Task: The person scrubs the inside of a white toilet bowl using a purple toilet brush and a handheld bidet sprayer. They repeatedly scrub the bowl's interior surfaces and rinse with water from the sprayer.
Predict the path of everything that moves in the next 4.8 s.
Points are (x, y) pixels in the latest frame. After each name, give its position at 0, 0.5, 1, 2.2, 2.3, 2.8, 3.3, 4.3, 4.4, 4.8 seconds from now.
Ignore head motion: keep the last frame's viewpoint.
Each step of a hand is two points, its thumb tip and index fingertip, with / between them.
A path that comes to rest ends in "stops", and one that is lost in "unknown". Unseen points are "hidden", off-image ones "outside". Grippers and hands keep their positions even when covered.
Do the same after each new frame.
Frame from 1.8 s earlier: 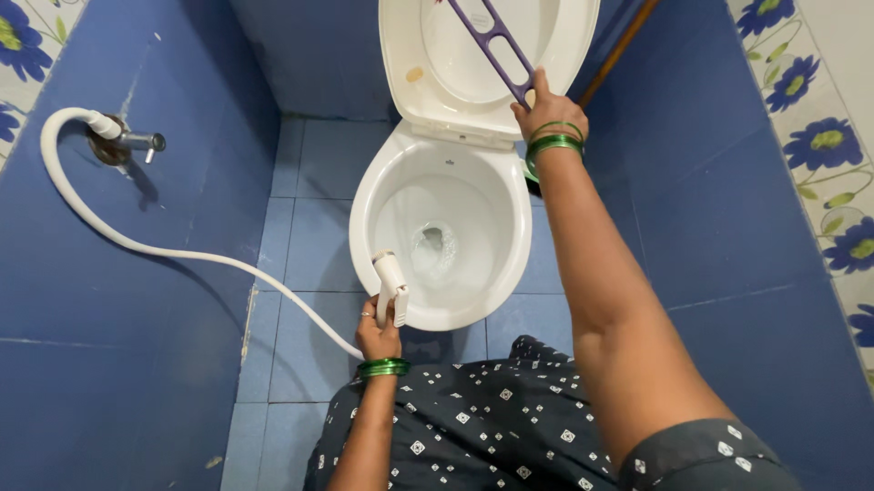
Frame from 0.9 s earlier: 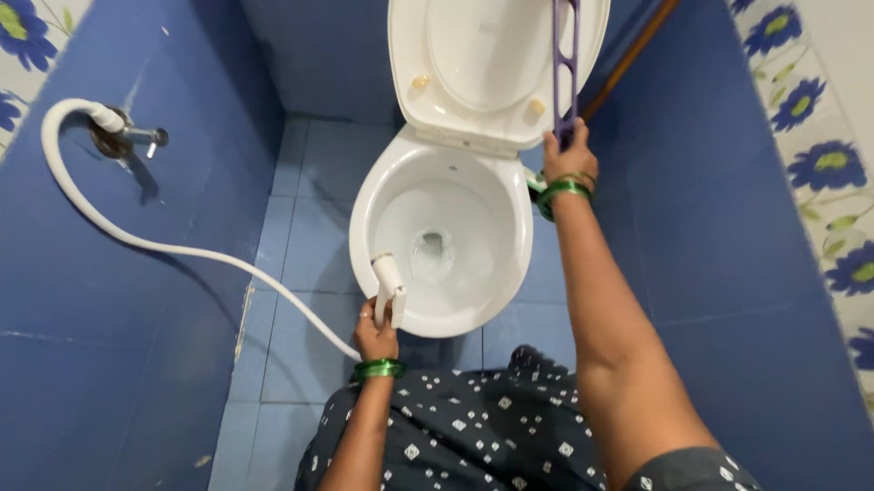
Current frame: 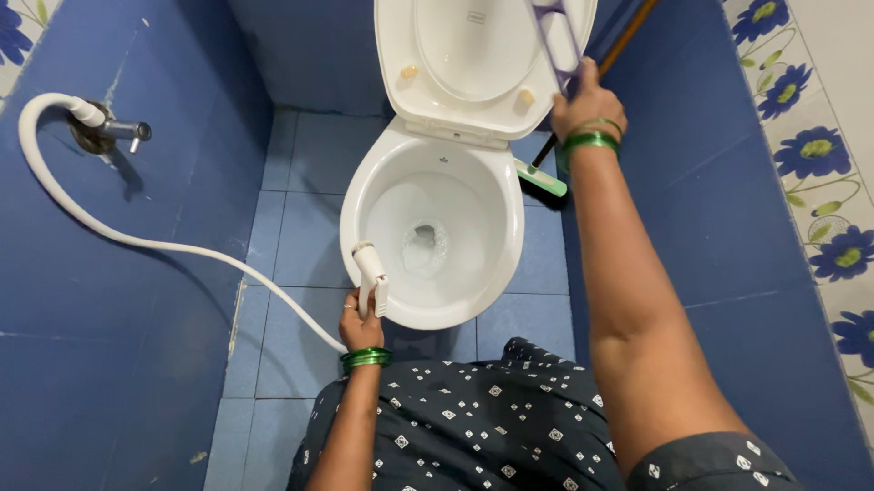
purple toilet brush: (549, 14) (486, 190) (392, 109) (466, 182) (448, 187) (482, 194) (513, 189) (571, 38) (546, 6) (421, 95)
white bidet sprayer with hose: (370, 273) (378, 273) (375, 274) (380, 273) (380, 275) (381, 280) stops
left hand: (375, 290)/(368, 290) (382, 292)/(373, 289) (377, 289)/(371, 289) (383, 290)/(373, 286) (381, 292)/(372, 288) (381, 296)/(370, 291) (390, 302)/(378, 300) (387, 300)/(378, 296) stops
right hand: (558, 101)/(588, 63) (474, 284)/(498, 267) (446, 211)/(461, 181) (495, 282)/(512, 250) (485, 281)/(503, 250) (498, 294)/(516, 273) (516, 285)/(538, 268) (539, 150)/(571, 141) (527, 123)/(560, 109) (472, 196)/(492, 158)

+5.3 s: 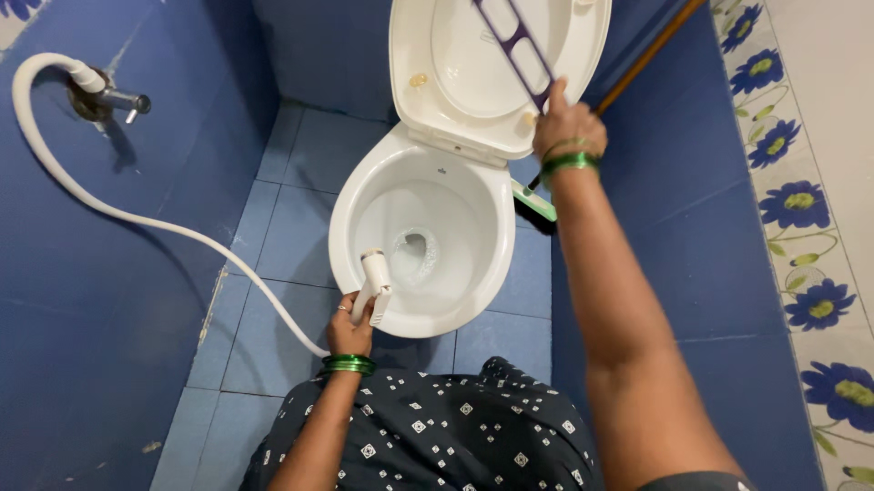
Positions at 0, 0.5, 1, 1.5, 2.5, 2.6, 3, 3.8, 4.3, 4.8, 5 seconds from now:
purple toilet brush: (497, 16) (557, 165) (526, 212) (441, 162) (446, 66) (439, 108) (506, 30) (548, 162) (538, 58) (461, 167) (528, 209)
right hand: (537, 120)/(562, 79) (535, 269)/(565, 255) (521, 313)/(546, 297) (479, 258)/(499, 228) (483, 174)/(506, 141) (485, 207)/(504, 172) (543, 121)/(569, 81) (520, 256)/(549, 253) (526, 109)/(567, 90) (507, 262)/(527, 231) (551, 306)/(581, 284)

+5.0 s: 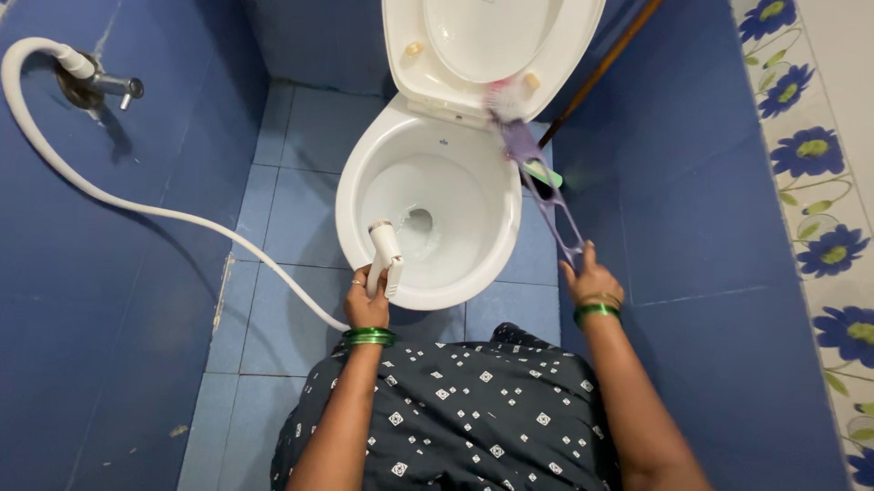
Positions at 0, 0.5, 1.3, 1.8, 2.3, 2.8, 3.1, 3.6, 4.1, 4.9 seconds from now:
purple toilet brush: (535, 169) (457, 138) (564, 68) (475, 100) (565, 75) (568, 16) (520, 124) (575, 29) (409, 193) (538, 199)
white bidet sprayer with hose: (385, 252) (389, 253) (390, 252) (393, 249) (389, 251) (387, 253) (392, 249) (383, 251) (394, 256) (437, 261)
left hand: (387, 269)/(379, 268) (389, 270)/(379, 269) (390, 268)/(382, 266) (393, 267)/(383, 264) (389, 269)/(381, 267) (387, 269)/(378, 267) (391, 266)/(382, 263) (384, 267)/(375, 265) (385, 271)/(381, 264) (443, 286)/(416, 266)
right hand: (562, 265)/(591, 241) (496, 228)/(515, 200) (594, 188)/(625, 154) (505, 204)/(524, 177) (566, 188)/(598, 168) (566, 108)/(592, 83) (521, 233)/(548, 211) (572, 133)/(605, 105) (446, 313)/(466, 285) (517, 284)/(527, 279)

